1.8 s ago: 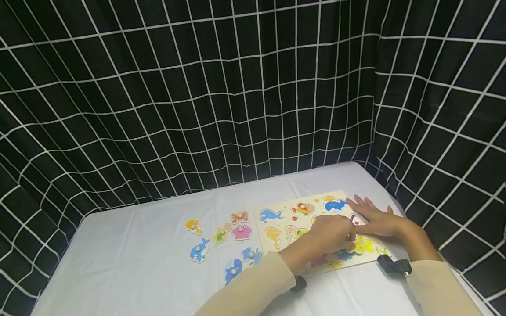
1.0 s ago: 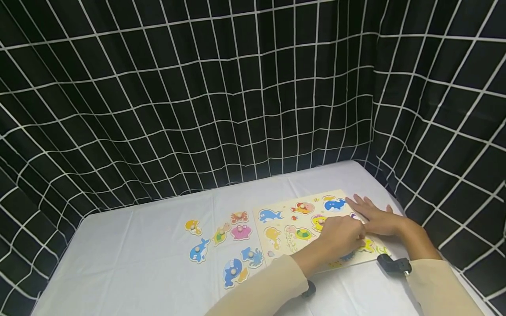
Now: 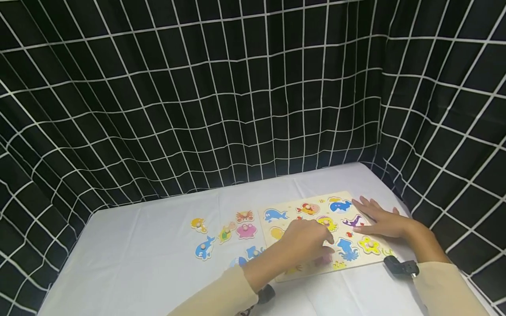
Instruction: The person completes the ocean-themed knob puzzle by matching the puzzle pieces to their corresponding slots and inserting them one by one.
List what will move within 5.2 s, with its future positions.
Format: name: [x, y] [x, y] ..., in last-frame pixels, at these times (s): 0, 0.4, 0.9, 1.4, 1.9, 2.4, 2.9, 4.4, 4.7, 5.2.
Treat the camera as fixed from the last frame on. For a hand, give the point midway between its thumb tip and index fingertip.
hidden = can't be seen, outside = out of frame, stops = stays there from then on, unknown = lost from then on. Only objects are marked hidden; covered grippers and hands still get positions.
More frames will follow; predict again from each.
purple dolphin puzzle piece: hidden [246, 303] [246, 303] [246, 303] [246, 303] [247, 306] [248, 306] [257, 299] [257, 299] [255, 274]
left hand: [337, 240] [290, 240] [240, 240] [235, 247] [251, 274] [258, 286] [260, 290] [265, 286] [264, 286] [261, 266]

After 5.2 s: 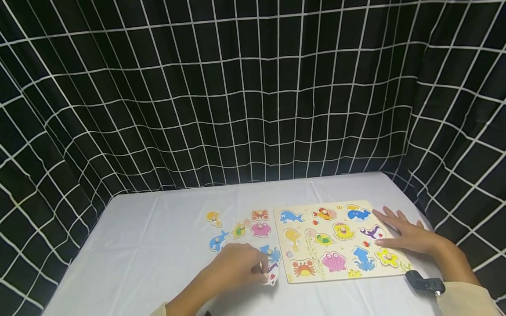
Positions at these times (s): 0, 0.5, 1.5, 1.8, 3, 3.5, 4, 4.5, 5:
purple dolphin puzzle piece: [269, 274] [278, 245] [329, 224] [343, 225] [374, 233] stops
left hand: [275, 266] [285, 240] [333, 224] [346, 223] [372, 227] [378, 231] [377, 231] [369, 225] [346, 231]

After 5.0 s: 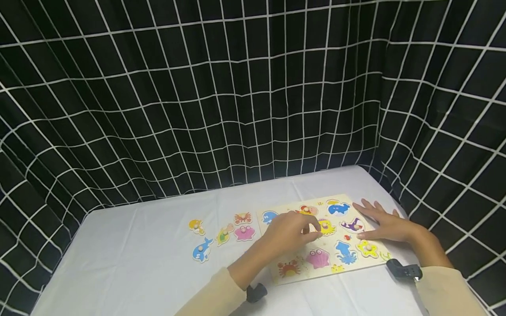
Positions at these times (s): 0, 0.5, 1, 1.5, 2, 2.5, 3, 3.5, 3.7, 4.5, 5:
left hand: [326, 227] [283, 230] [256, 249] [248, 263] [250, 261] [247, 260] [244, 258] [244, 259] [244, 260] [243, 258] [248, 252]

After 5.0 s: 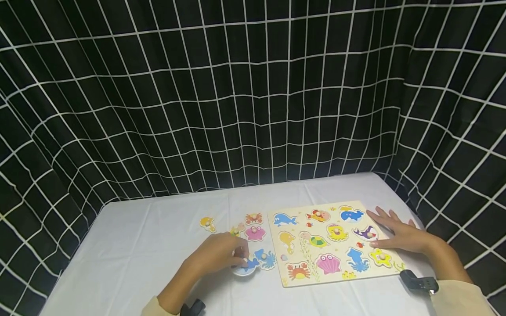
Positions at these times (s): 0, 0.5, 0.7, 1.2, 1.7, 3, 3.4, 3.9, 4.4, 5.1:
blue whale puzzle piece with orange spout: [246, 265] [261, 250] [266, 244] [286, 232] [301, 222] [339, 212] [347, 215] [350, 215] [351, 215] [354, 216]
left hand: [258, 253] [272, 240] [278, 236] [295, 225] [308, 217] [342, 205] [351, 208] [354, 209] stops

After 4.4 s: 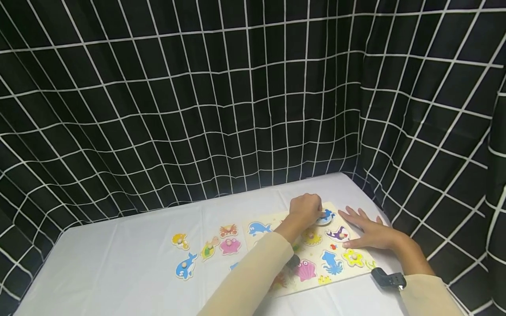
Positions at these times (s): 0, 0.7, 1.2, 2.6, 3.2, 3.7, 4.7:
left hand: [326, 210] [329, 211] [330, 210] [293, 217] [272, 222] [256, 242] [248, 257]

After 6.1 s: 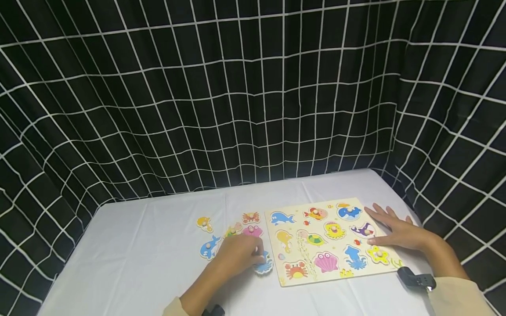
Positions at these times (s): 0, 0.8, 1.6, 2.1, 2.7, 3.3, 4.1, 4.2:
blue squid puzzle piece: [262, 262] [298, 259] [328, 259] [343, 260] [353, 259] stops
left hand: [273, 249] [306, 246] [333, 246] [345, 247] [351, 248] [359, 248] [354, 248] [350, 245]

